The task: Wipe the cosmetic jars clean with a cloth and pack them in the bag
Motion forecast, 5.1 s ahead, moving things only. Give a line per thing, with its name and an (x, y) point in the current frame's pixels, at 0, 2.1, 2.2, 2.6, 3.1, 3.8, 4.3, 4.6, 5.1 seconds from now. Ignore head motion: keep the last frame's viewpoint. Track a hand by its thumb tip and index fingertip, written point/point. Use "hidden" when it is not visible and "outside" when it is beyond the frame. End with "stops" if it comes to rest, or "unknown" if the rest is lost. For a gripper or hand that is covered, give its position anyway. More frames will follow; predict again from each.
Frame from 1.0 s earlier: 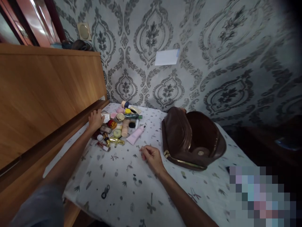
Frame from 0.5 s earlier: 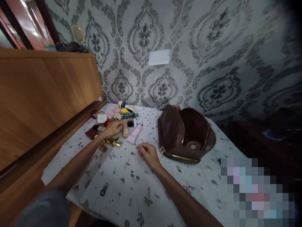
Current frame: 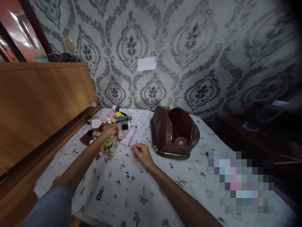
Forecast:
white cloth: (96, 123) (96, 123) (96, 123) (96, 123) (96, 123) (96, 123) (96, 123) (96, 123) (91, 131)
pink tube: (129, 136) (129, 136) (129, 136) (133, 134) (131, 131) stops
dark green bottle: (124, 119) (126, 125) (123, 122) stops
right hand: (132, 146)/(130, 152) (132, 147)/(132, 151) (134, 147)/(132, 148) (132, 140)/(132, 134) (132, 131)/(130, 125) (132, 140)/(132, 134) (132, 142)/(130, 137) stops

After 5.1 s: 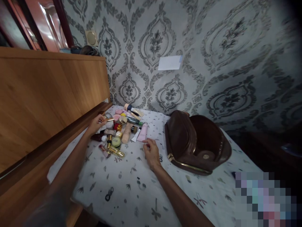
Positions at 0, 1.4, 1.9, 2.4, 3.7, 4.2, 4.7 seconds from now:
red jar with rose-gold lid: hidden hidden hidden (126, 130) (151, 163) (152, 162) (158, 164)
white cloth: (103, 127) hidden hidden (117, 136) (141, 161) (140, 160) (148, 159)
thin gold makeup stick: (109, 120) (99, 128) stops
left hand: (106, 122)/(105, 120) (103, 112)/(102, 111) (106, 114)/(103, 113) (126, 131)/(125, 125) (148, 149)/(147, 152) (141, 151)/(147, 147) (153, 158)/(152, 155)
right hand: (145, 145)/(142, 142) (145, 145)/(141, 143) (145, 146)/(141, 144) (133, 149)/(137, 137) (144, 168)/(146, 159) (145, 167)/(151, 149) (150, 167)/(150, 155)

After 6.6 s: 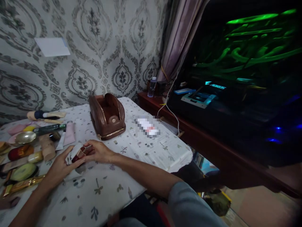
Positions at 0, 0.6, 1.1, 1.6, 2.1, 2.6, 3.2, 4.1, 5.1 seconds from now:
red jar with rose-gold lid: (84, 153) (87, 149) (81, 157) (82, 154) (89, 148) (82, 153) (81, 153) (82, 151) (80, 148)
white cloth: (74, 154) (79, 155) (73, 160) (73, 159) (80, 160) (72, 156) (70, 158) (72, 158) (78, 164)
left hand: (82, 157)/(79, 152) (83, 162)/(82, 148) (82, 170)/(80, 153) (82, 165)/(79, 152) (72, 164)/(82, 150) (77, 161)/(76, 146) (72, 163)/(74, 148) (73, 162)/(74, 147) (71, 172)/(80, 154)
right hand: (78, 164)/(82, 149) (78, 158)/(82, 148) (80, 163)/(82, 152) (82, 161)/(81, 148) (83, 156)/(81, 146) (82, 161)/(79, 145) (81, 159)/(78, 144) (80, 155)/(80, 144) (81, 148)/(83, 146)

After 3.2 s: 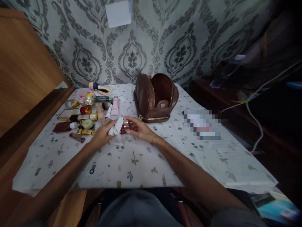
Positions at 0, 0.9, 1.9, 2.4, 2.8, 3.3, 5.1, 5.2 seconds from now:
white cloth: (117, 127) (118, 128) (122, 134) (121, 138) (122, 137) (119, 137) (115, 123) (118, 124)
left hand: (118, 131)/(121, 120) (119, 131)/(121, 119) (116, 138)/(124, 127) (112, 139)/(124, 132) (115, 137)/(123, 133) (114, 133)/(118, 130) (124, 122)/(122, 117) (127, 125)/(127, 118)
right hand: (126, 131)/(124, 118) (126, 128)/(126, 118) (128, 122)/(128, 121) (126, 127)/(127, 119) (127, 123)/(127, 120) (131, 119)/(128, 123) unknown

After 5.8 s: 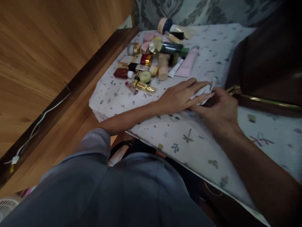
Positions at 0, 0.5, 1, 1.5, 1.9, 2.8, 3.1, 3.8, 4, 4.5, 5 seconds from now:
red jar with rose-gold lid: (210, 100) (199, 97) (201, 96) (205, 94) (199, 97) (199, 103) (190, 100) (197, 103) (211, 99) (200, 96) (201, 104)
white cloth: (203, 92) (195, 82) (196, 82) (189, 87) (194, 83) (205, 93) (187, 87) (206, 95) (203, 98) (183, 90) (184, 93)
left hand: (208, 95)/(209, 88) (196, 84)/(193, 89) (198, 84)/(200, 85) (190, 101)/(196, 89) (192, 90)/(203, 81) (202, 95)/(214, 86) (198, 76)/(179, 94) (208, 92)/(201, 99) (202, 102)/(199, 104) (190, 90)/(186, 85) (197, 93)/(196, 87)
right hand: (183, 102)/(204, 99) (181, 103)/(200, 92) (201, 93)/(206, 92) (195, 99)/(204, 87) (187, 104)/(203, 86) (187, 107)/(221, 72) (181, 110)/(204, 77) (184, 105)/(196, 90) (188, 103)/(199, 89) (204, 103)/(204, 89) (214, 104)/(196, 95)

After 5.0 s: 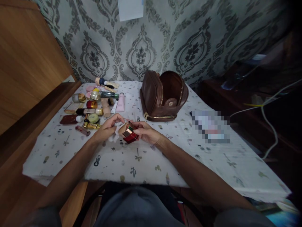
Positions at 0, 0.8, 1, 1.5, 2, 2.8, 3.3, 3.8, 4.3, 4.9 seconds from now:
red jar with rose-gold lid: (129, 133) (125, 136) (126, 137) (127, 127) (134, 124) (134, 122) (132, 123) (135, 123) stops
white cloth: (118, 129) (121, 125) (126, 127) (125, 121) (122, 124) (129, 124) (129, 124) (125, 128) (126, 131) (127, 133)
left hand: (124, 127)/(123, 123) (124, 119)/(126, 121) (131, 128)/(132, 125) (132, 131)/(131, 121) (130, 130)/(128, 122) (129, 130)/(136, 116) (127, 128)/(133, 116) (125, 125)/(127, 122) (126, 127)/(127, 129) (126, 128)/(131, 126)
right hand: (133, 132)/(125, 127) (125, 139)/(124, 134) (126, 134)/(126, 132) (128, 129)/(127, 125) (127, 129)/(130, 120) (127, 129)/(131, 118) (127, 128)/(130, 117) (129, 128)/(133, 118) (134, 123)/(135, 117) (139, 117)/(136, 119)

